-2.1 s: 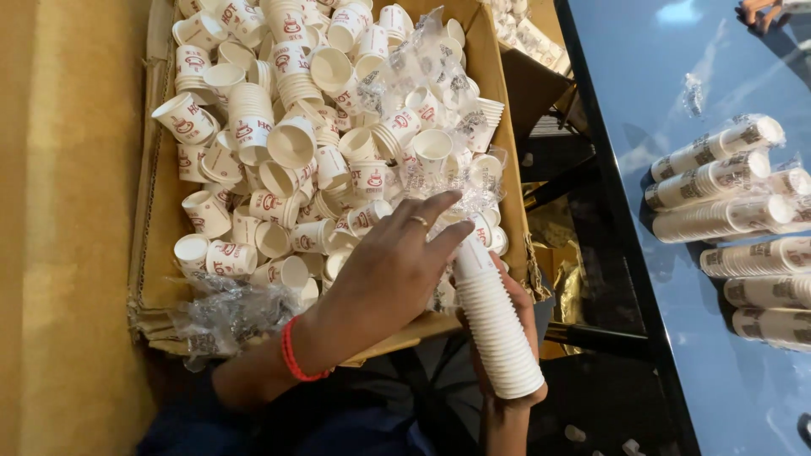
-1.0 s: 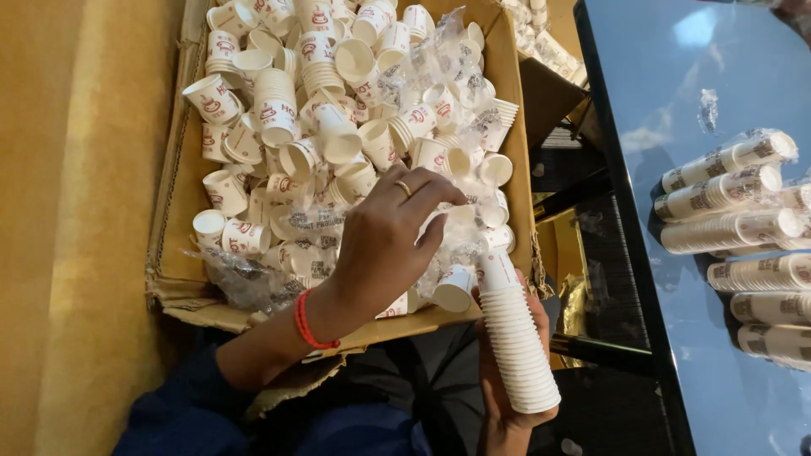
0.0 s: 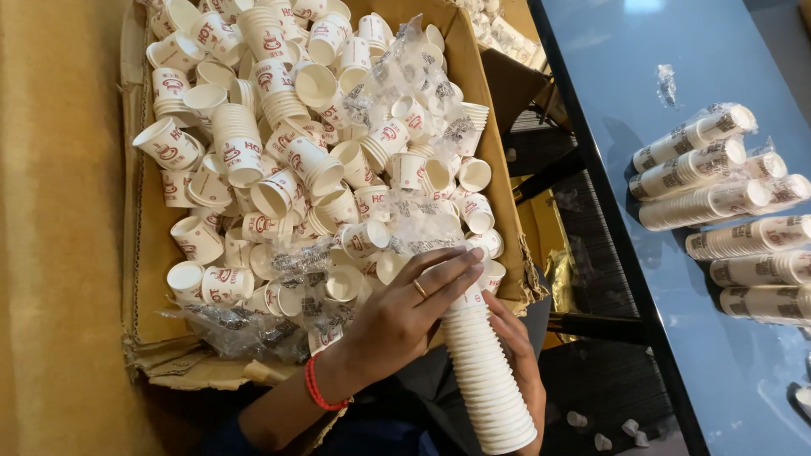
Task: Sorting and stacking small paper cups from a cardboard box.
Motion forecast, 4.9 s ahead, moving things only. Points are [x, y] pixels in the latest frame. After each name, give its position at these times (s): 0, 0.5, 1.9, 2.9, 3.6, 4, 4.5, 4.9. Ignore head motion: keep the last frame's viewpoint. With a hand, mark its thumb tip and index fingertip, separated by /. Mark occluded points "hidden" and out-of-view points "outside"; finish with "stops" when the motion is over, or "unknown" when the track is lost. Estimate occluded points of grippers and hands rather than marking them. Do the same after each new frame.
tall stack of paper cups: [483, 365] [484, 330] [461, 332] [445, 303] [741, 409] [746, 320] stops
clear plastic sleeve: [424, 231] [442, 240] [443, 293] [450, 304] [755, 412] [750, 320] stops
left hand: [453, 307]/[480, 266] [470, 329]/[504, 309] [468, 355]/[468, 347] [421, 285]/[417, 246] [495, 403]/[490, 344] [481, 436]/[493, 415] [436, 371]/[432, 358] [367, 288]/[366, 284]
right hand: [471, 358]/[488, 316] [492, 355]/[517, 304] [472, 339]/[494, 342] [458, 365]/[522, 329] [725, 404]/outside [724, 326]/outside [507, 327]/[527, 310] [414, 376]/[403, 351]

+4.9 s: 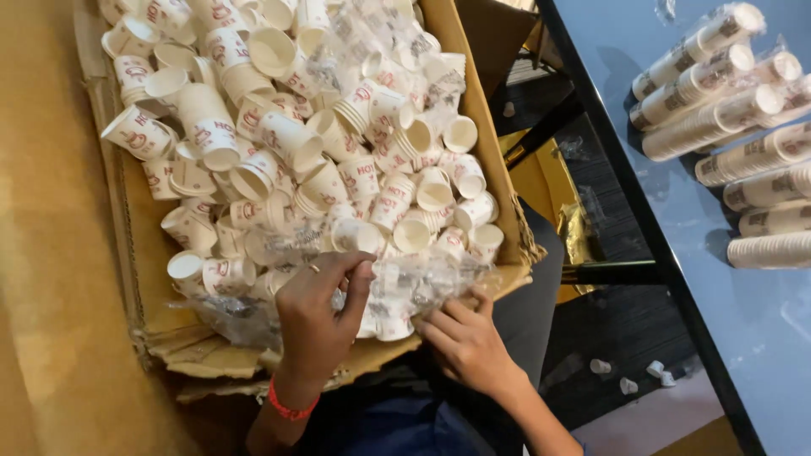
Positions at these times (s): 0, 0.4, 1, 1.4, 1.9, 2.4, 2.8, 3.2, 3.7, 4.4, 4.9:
stack of nested paper cups: hidden [386, 256] [385, 259] [402, 279] [388, 254] [372, 239] [383, 246] [386, 248] [386, 247] [353, 233] [379, 246]
single paper cup: hidden [445, 197] [460, 211] [417, 232] [401, 245] hidden hidden hidden hidden hidden hidden
short stack of paper cups: hidden hidden hidden hidden [446, 225] [441, 224] [447, 217] [435, 231] [404, 240] hidden hidden
left hand: [369, 265]/[367, 261] [392, 263]/[391, 242] [375, 251]/[378, 232] [424, 299]/[395, 261] [407, 281]/[390, 219] [390, 255]/[369, 225] [393, 267]/[381, 217] [398, 269]/[390, 219] [401, 272]/[391, 216] [376, 248]/[343, 207] [382, 278]/[393, 224]
right hand: [430, 345]/[417, 321] [450, 254]/[427, 232] [444, 235]/[469, 182] [425, 256]/[423, 230] [418, 283]/[393, 262] [442, 244]/[434, 193] [441, 231]/[469, 192] [423, 240]/[437, 201] [404, 252]/[404, 203] [387, 262]/[393, 217] [392, 273]/[390, 226]

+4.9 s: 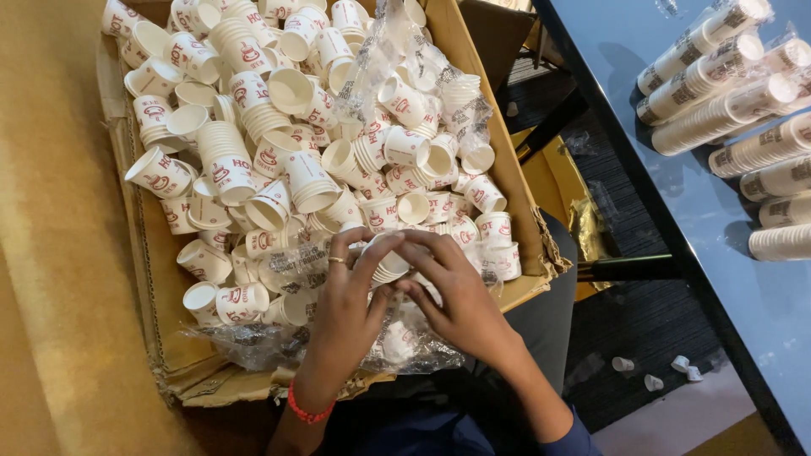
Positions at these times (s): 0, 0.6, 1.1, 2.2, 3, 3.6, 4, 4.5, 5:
stack of nested paper cups: [383, 260] [385, 263] [382, 260] [389, 263] [401, 279] [393, 281] [383, 276] [393, 260] [385, 250]
short stack of paper cups: [370, 147] [370, 147] [370, 147] [391, 170] [450, 299] [430, 248] [412, 255] hidden hidden
short stack of paper cups: hidden hidden hidden hidden [415, 134] [415, 134] [415, 134] [419, 147] [436, 153]
left hand: [388, 290]/[396, 237] [387, 290]/[386, 226] [399, 281]/[371, 222] [407, 285]/[376, 228] [401, 303]/[408, 236] [404, 297]/[396, 236] [403, 292]/[367, 244] [400, 292]/[383, 227] [395, 283]/[362, 218]
right hand: [397, 286]/[392, 240] [422, 281]/[399, 242] [416, 231]/[402, 214] [404, 208]/[382, 150] [432, 315]/[427, 274] [435, 268]/[442, 230] [423, 284]/[421, 247] [433, 181]/[423, 168] [461, 180]/[447, 146]

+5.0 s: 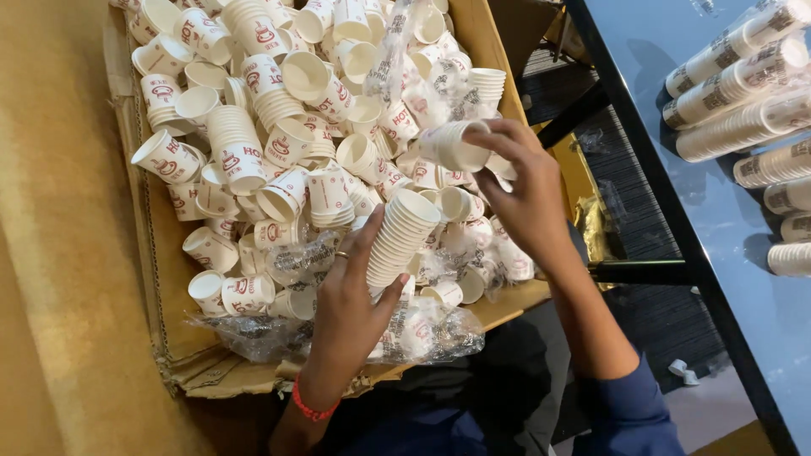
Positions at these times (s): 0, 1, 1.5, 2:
stack of nested paper cups: [398, 241] [424, 284] stops
short stack of paper cups: [454, 146] [443, 255] hidden hidden
single paper cup: hidden [447, 249] [471, 244] [458, 202]
left hand: [405, 276]/[376, 208] [441, 316]/[446, 242] stops
right hand: [478, 174]/[466, 139] [456, 270]/[446, 271] [487, 246]/[469, 253] [470, 275]/[462, 263]

